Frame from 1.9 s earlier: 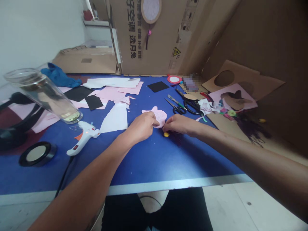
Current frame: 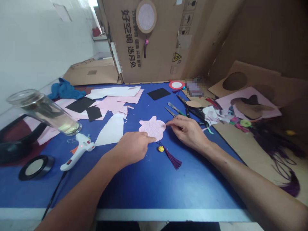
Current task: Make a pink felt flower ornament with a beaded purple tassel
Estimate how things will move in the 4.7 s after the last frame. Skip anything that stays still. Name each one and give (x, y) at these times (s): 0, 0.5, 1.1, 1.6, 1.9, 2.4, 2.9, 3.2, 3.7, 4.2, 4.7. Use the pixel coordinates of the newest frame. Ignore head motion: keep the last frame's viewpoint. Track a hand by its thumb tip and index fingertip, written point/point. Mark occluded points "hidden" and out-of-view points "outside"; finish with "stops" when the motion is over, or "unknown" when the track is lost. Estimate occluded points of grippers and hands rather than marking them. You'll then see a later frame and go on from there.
right hand: (174, 125)/(165, 126) (174, 124)/(165, 125) (173, 128)/(163, 129) (173, 134)/(160, 136) (171, 138)/(158, 140) (171, 138)/(157, 139) (169, 139)/(158, 140) (169, 138)/(158, 140) (170, 138)/(158, 139) (174, 130)/(164, 130) (169, 137)/(162, 138)

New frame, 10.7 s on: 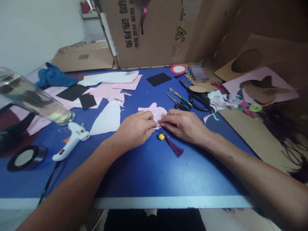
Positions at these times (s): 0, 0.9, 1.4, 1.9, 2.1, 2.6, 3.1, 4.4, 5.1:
right hand: (163, 124)/(160, 124) (166, 123)/(162, 124) (164, 124)/(160, 125) (165, 123)/(158, 124) (168, 127)/(157, 130) (168, 129)/(157, 130) (168, 129)/(157, 129) (170, 127)/(159, 128) (167, 128)/(160, 127)

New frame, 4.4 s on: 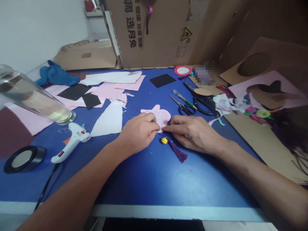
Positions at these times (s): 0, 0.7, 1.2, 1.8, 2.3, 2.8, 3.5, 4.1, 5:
purple tassel with yellow bead: (175, 150) (175, 150) (173, 143) (175, 144) (175, 148) stops
right hand: (174, 131)/(162, 131) (171, 132)/(164, 130) (166, 141)/(165, 140) (167, 142)/(167, 143) (175, 127)/(168, 128) (173, 131)/(162, 129) (172, 128)/(164, 125) (172, 125)/(167, 123) outside

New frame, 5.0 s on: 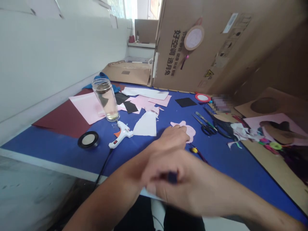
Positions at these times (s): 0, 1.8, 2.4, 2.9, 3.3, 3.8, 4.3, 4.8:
white hot glue gun: (121, 134) (122, 135) (146, 165) (153, 192) (177, 209) (208, 211) (217, 211) (239, 197)
left hand: (185, 141)/(187, 144) (176, 139)/(183, 143) (176, 139)/(182, 143) (176, 137)/(184, 142) (182, 139)/(185, 143) (184, 139)/(186, 141) (184, 137)/(186, 140) (184, 136)/(186, 140)
right hand: (149, 183)/(143, 195) (113, 163)/(114, 152) (154, 195)/(145, 176) (166, 215)/(164, 184) (207, 224)/(170, 200) (229, 212)/outside (234, 209)/(208, 217) (253, 204)/(231, 209)

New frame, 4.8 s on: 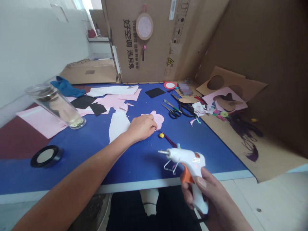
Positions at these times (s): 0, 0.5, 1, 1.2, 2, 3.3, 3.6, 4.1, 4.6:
white hot glue gun: (191, 167) (182, 145) (176, 130) (174, 129) (181, 130) (160, 143) (160, 141) (158, 141) (157, 140)

